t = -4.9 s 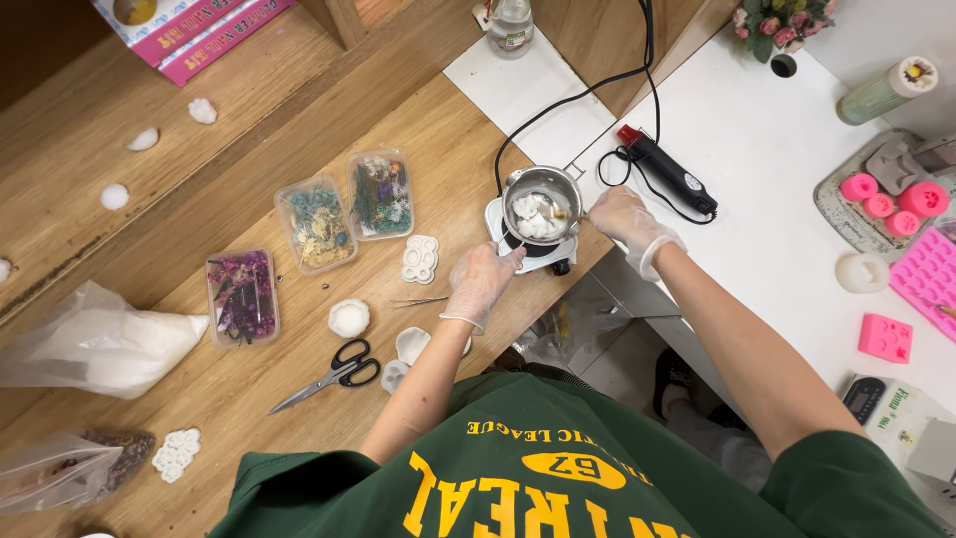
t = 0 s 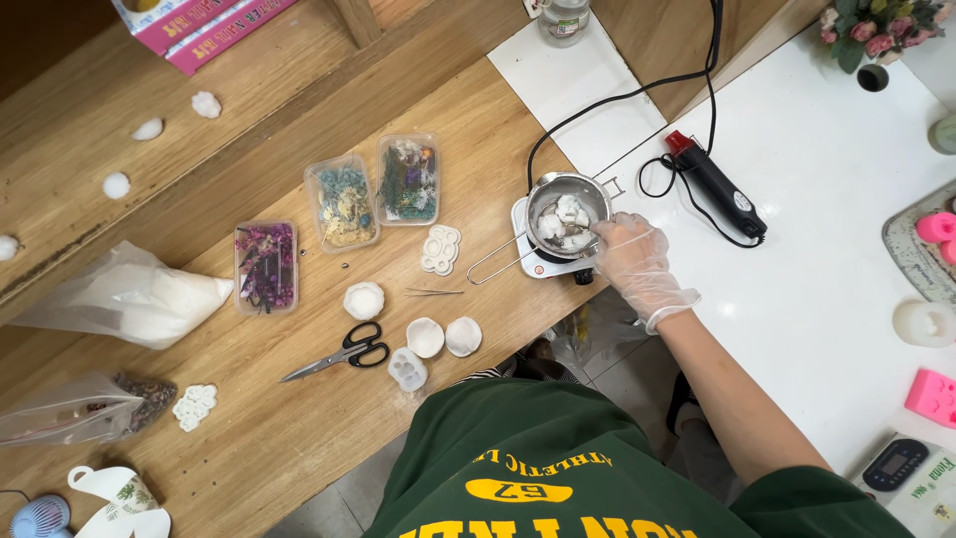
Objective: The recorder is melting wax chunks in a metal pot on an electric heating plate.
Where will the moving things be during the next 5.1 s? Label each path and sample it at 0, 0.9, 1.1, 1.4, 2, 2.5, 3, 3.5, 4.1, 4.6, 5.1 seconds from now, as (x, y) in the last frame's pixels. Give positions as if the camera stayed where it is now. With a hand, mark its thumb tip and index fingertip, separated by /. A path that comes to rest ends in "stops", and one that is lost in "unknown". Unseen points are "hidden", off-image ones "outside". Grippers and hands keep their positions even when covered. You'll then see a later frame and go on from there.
thin gold stirring spoon: (587, 229) (588, 226) (587, 229) (594, 230) (599, 225) (596, 228) (591, 232) (589, 233) (588, 231) (594, 227) (606, 207)
left hand: (302, 515)/(299, 503) (528, 264)/(518, 233) (525, 262)/(515, 234) stops
right hand: (605, 242)/(595, 232) (601, 238)/(590, 231) (601, 234)/(591, 230) (610, 235)/(599, 232) (626, 233)/(609, 229) (615, 236)/(602, 231) (612, 243)/(600, 233) (610, 241)/(598, 234) (603, 237)/(595, 233) (606, 232)/(600, 227) (623, 215)/(615, 212)

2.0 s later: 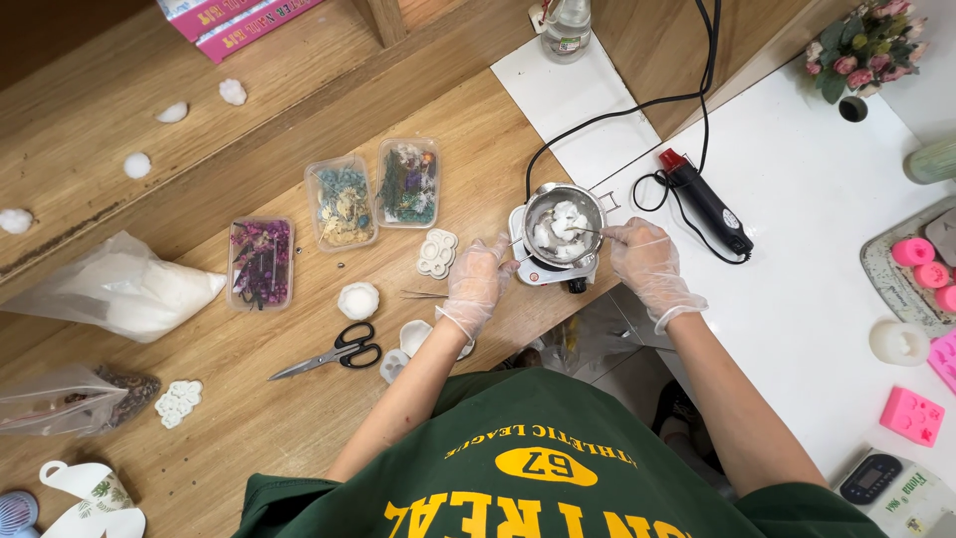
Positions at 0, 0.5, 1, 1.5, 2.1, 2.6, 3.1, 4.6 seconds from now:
right hand: (619, 241)/(602, 236) (608, 243)/(595, 239) (606, 249)/(593, 240) (603, 248)/(592, 241) (596, 244)/(588, 240) (600, 239)/(593, 234) (615, 223)/(607, 221) (614, 253)/(610, 248)

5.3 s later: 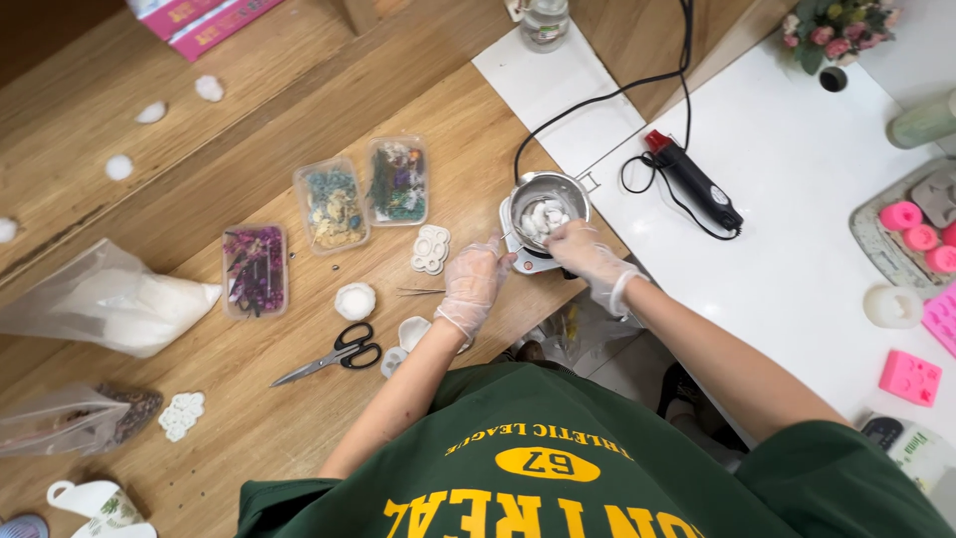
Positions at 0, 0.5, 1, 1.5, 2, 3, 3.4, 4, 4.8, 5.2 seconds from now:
thin gold stirring spoon: (553, 235) (555, 225) (565, 208) (564, 202) (576, 213) (582, 217) (580, 221) (580, 212) (579, 212) (590, 209)
right hand: (549, 246)/(547, 248) (560, 241)/(554, 240) (580, 221)/(576, 215) (586, 198)/(587, 195) (604, 212)/(602, 208) (593, 219)/(591, 210) (598, 212)/(591, 213) (594, 208)/(587, 209) (590, 207)/(585, 210) (606, 202)/(600, 207)

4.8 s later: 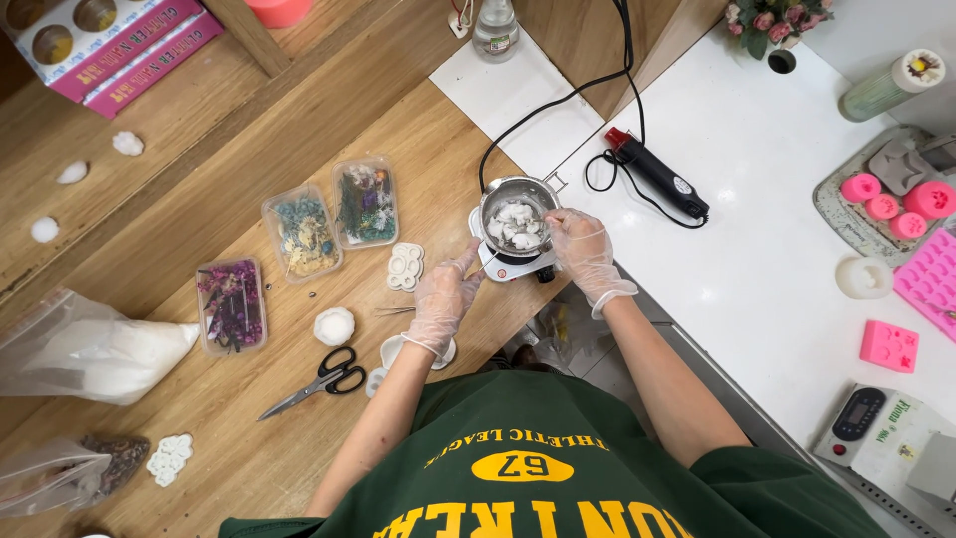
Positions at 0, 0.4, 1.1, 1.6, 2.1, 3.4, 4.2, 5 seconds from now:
thin gold stirring spoon: (542, 223) (553, 218) (558, 222) (552, 219) (555, 220) (549, 220) (551, 227) (542, 202)
right hand: (552, 217)/(549, 219) (566, 212)/(562, 216) (571, 221)/(570, 225) (570, 209)/(564, 212) (569, 218)/(568, 217) (558, 242)/(554, 234) (564, 223)/(555, 223) (549, 200)/(541, 199)

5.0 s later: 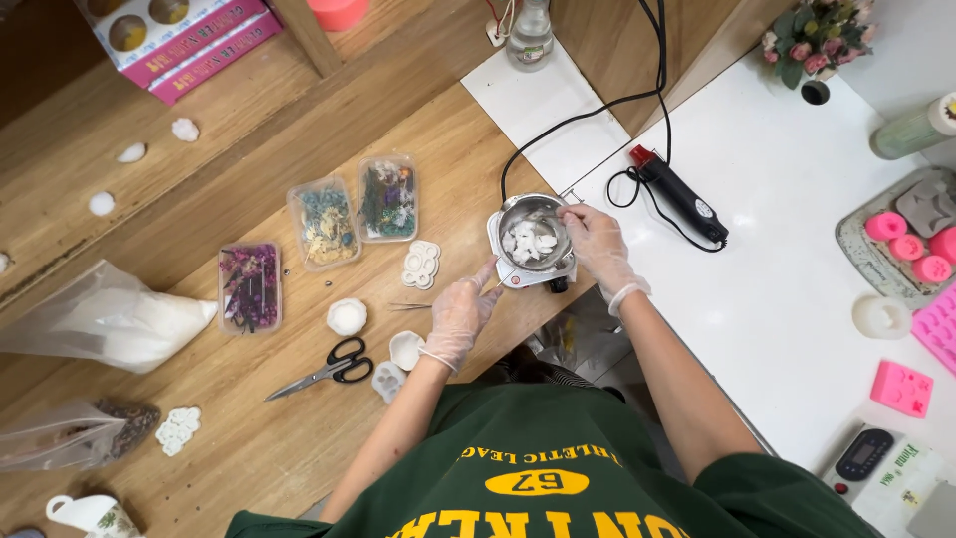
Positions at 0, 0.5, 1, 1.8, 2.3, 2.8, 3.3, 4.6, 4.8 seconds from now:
right hand: (565, 217)/(556, 215) (591, 215)/(581, 215) (564, 222)/(554, 226) (562, 208)/(553, 211) (559, 211)/(555, 215) (560, 211)/(553, 214) (547, 210)/(540, 217) (564, 214)/(563, 212) (574, 217)/(574, 221)

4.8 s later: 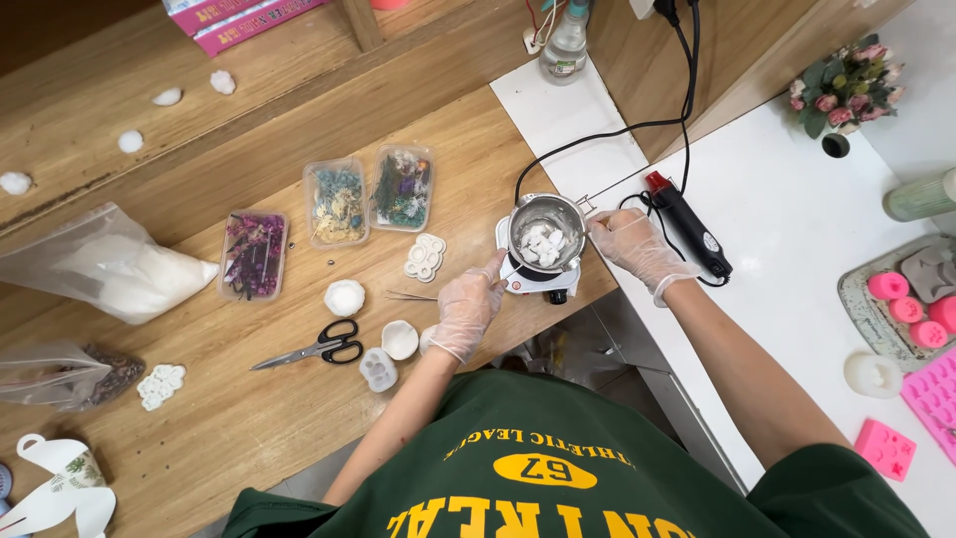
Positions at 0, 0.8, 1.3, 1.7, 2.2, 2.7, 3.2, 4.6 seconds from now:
thin gold stirring spoon: (580, 223) (575, 228) (573, 220) (584, 231) (578, 227) (579, 237) (591, 239) (594, 243)
right hand: (593, 224)/(591, 228) (579, 224)/(585, 232) (577, 218)/(576, 220) (587, 210)/(589, 221) (589, 226)/(584, 228) (583, 232)/(576, 234) (602, 233)/(602, 237) (594, 281)/(603, 269)

